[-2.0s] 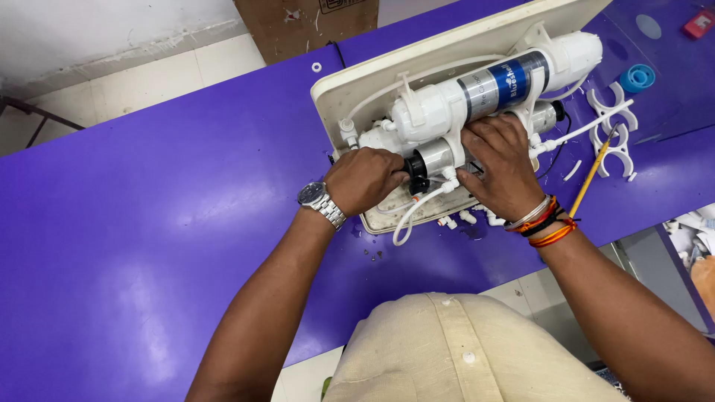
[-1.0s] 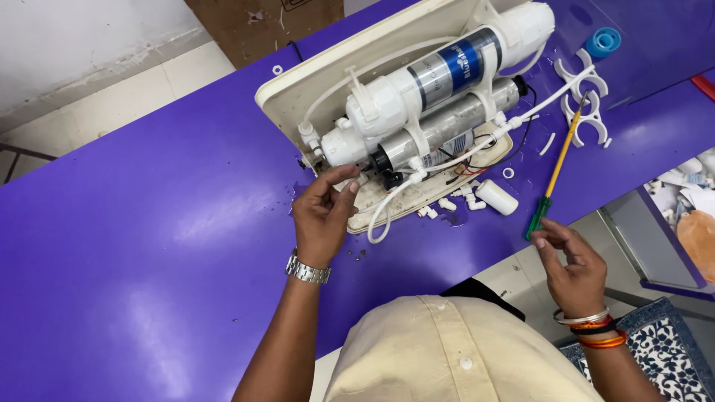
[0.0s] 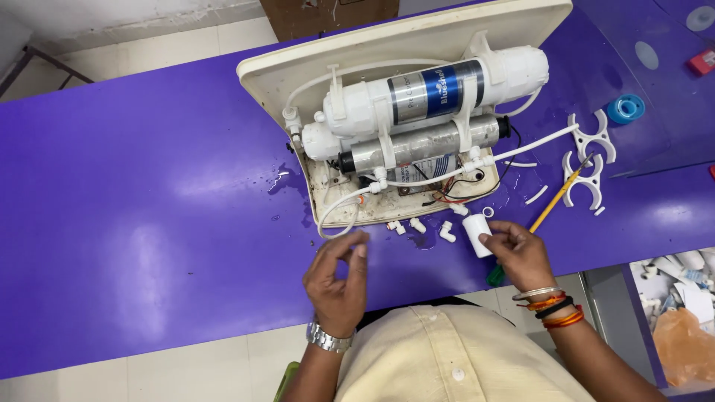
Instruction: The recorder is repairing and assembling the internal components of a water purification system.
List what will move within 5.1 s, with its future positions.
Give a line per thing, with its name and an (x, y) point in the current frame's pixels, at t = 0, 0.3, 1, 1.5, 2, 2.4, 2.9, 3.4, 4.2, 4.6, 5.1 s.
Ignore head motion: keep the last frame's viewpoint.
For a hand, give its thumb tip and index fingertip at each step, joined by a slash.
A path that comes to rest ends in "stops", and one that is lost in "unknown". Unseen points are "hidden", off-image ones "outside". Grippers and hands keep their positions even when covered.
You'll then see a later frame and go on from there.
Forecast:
cream water purifier unit with filters: (404, 121) (404, 121) (404, 121) (404, 121) (392, 123) (393, 124) (383, 137) (384, 145) (391, 143) (393, 139) (389, 152)
white cylindrical float valve: (477, 233) (445, 257) (373, 285) (312, 296) (313, 264) (307, 254) (264, 279) (260, 284) (268, 278) (265, 260) (244, 232)
small white plastic ring nut: (488, 211) (488, 211) (488, 211) (513, 201) hidden hidden hidden hidden hidden hidden hidden
left hand: (362, 246)/(359, 232) (426, 247)/(419, 219) (374, 262)/(380, 249) (300, 272)/(316, 260) (312, 222)/(301, 222) (314, 219)/(305, 214) (284, 233)/(272, 230) (275, 237)/(270, 223) (273, 229)/(271, 225) (272, 213)/(274, 212) (257, 183)/(259, 199)
right hand: (484, 236)/(489, 226) (461, 254)/(447, 248) (486, 214)/(502, 194) (524, 193)/(507, 192) (486, 175)/(495, 177) (490, 177)/(499, 182) (491, 212)/(502, 225) (496, 222)/(505, 238) (491, 223)/(482, 226) (504, 211)/(490, 194) (509, 182)/(487, 198)

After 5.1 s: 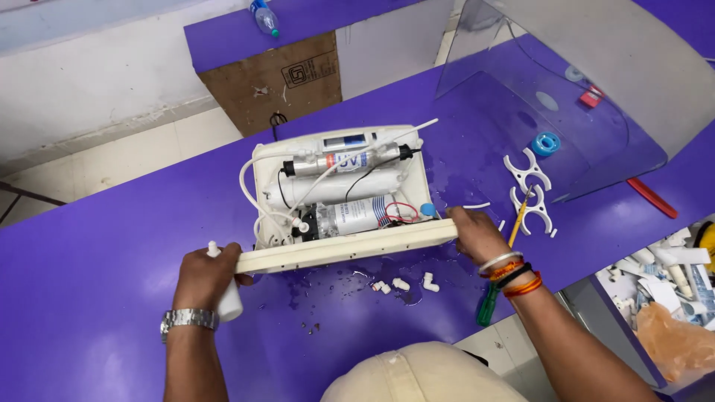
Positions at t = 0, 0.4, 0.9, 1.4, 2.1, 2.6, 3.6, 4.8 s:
cream water purifier unit with filters: (344, 201) (346, 194) (357, 189) stops
white cylindrical float valve: (228, 297) (236, 301) (376, 312) (398, 318) (422, 260) (427, 245) (421, 248) (405, 244)
small white plastic ring nut: hidden hidden (437, 294) (441, 283) hidden hidden hidden (446, 198)
left hand: (236, 249)/(239, 264) (235, 241)/(238, 256) (355, 301)/(357, 278) (407, 294)/(399, 255) (428, 261)/(426, 245) (438, 250)/(434, 237) (438, 260)/(441, 262) (438, 240)/(433, 234)
right hand: (455, 210)/(443, 227) (455, 197)/(447, 219) (406, 309)/(410, 283) (421, 293)/(415, 282) (455, 248)/(450, 243) (453, 227)/(450, 229) (450, 236)/(444, 241) (448, 198)/(442, 194)

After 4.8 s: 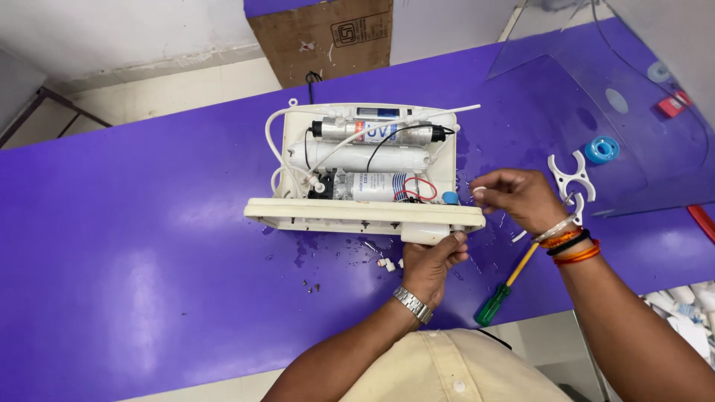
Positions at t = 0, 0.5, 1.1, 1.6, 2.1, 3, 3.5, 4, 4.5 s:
white cylindrical float valve: (426, 233) (407, 235) (412, 236) (414, 237) (411, 237) (408, 241) stops
left hand: (461, 236)/(457, 228) (442, 233)/(440, 228) (446, 234)/(442, 229) (449, 233)/(447, 230) (445, 237)/(442, 232) (444, 237)/(440, 232) (442, 234)/(436, 228) stops
right hand: (481, 193)/(475, 186) (448, 209)/(433, 205) (443, 212)/(436, 215) (442, 210)/(437, 215) (445, 212)/(439, 218) (441, 210)/(429, 206) (427, 209)/(422, 207) (438, 212)/(427, 213) (438, 214)/(435, 221)

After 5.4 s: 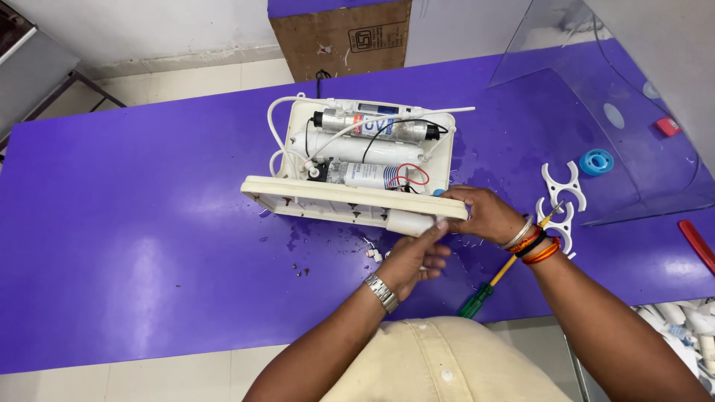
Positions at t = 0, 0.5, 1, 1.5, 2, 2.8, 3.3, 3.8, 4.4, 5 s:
white cylindrical float valve: (411, 223) (427, 224) (424, 216) (410, 218) (397, 229) (378, 228) (389, 232) (390, 234) (413, 244) (440, 256)
small white plastic ring nut: hidden hidden hidden hidden hidden hidden hidden (421, 194) (424, 196) (466, 176)
left hand: (437, 224)/(441, 234) (470, 280)/(448, 239) (446, 226)/(449, 213) (438, 231)/(438, 223) (433, 234)/(431, 232) (426, 243)/(423, 238) (425, 239)/(423, 235) (424, 237)/(424, 234) (416, 237)/(412, 241) (412, 235)/(411, 229)
right hand: (441, 230)/(437, 208) (456, 226)/(455, 204) (456, 222)/(445, 199) (452, 197)/(435, 199) (437, 204)/(432, 208) (419, 205)/(423, 213) (421, 205)/(424, 215) (429, 197)/(423, 193) (431, 194)/(427, 190) (475, 177)/(469, 167)

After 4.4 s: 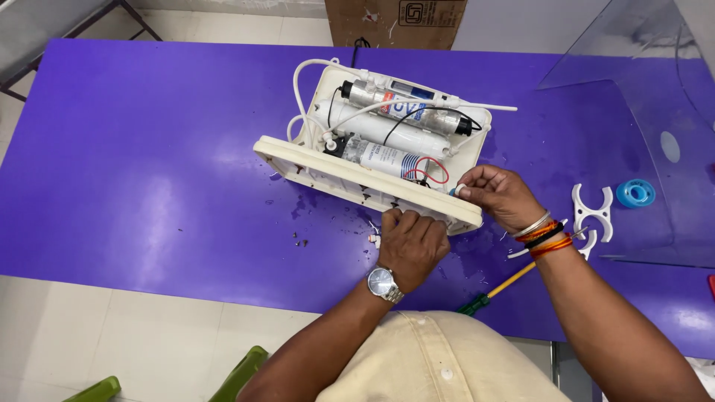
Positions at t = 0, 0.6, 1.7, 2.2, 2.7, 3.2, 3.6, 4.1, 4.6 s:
cream water purifier unit with filters: (380, 148) (380, 148) (380, 148) (380, 148) (380, 148) (380, 148) (380, 148) (380, 148) (439, 136)
white cylindrical float valve: (441, 237) (469, 255) (460, 265) (453, 250) (429, 234) (433, 242) (442, 245) (483, 278) (514, 285)
small white plastic ring nut: (460, 190) (515, 177) (473, 221) (523, 198) (559, 256) (484, 259) (492, 255) stops
left hand: (444, 230)/(439, 234) (443, 228)/(443, 221) (447, 230)/(446, 225) (439, 217)/(439, 213) (405, 203)/(405, 197) (413, 213)/(414, 207) (421, 214)/(422, 209) (471, 238)/(465, 234) (399, 167)/(394, 183)
right hand: (466, 190)/(462, 185) (520, 181)/(516, 169) (485, 231)/(475, 211) (516, 214)/(514, 192) (557, 255)/(565, 248) (474, 265)/(484, 250) (564, 217)/(537, 214) (506, 235)/(497, 220) (489, 238)/(493, 219)

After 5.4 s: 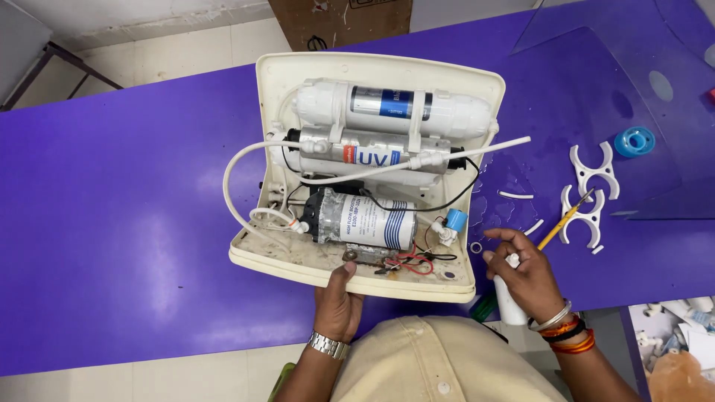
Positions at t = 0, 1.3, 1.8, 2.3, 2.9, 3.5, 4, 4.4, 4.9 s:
cream water purifier unit with filters: (371, 179) (377, 179) (379, 176) (387, 190) (391, 173) (383, 165) (411, 135) (411, 157) (407, 172)
white cylindrical float valve: (511, 298) (496, 265) (519, 260) (496, 252) (508, 220) (492, 224) hidden hidden hidden
left hand: (350, 263)/(344, 246) (358, 280)/(351, 254) (360, 280)/(352, 254) (357, 282)/(354, 265) (371, 291)/(375, 270) (260, 255)/(271, 233) (267, 269)/(249, 223) (272, 280)/(254, 230) (294, 294)/(264, 228)
right hand: (484, 257)/(484, 237) (460, 209)/(452, 211) (485, 212)/(480, 214) (472, 188)/(473, 185) (484, 173)/(485, 167) (477, 172)/(486, 186) (520, 156)/(525, 164) (507, 181)/(512, 186) (487, 201)/(492, 203)

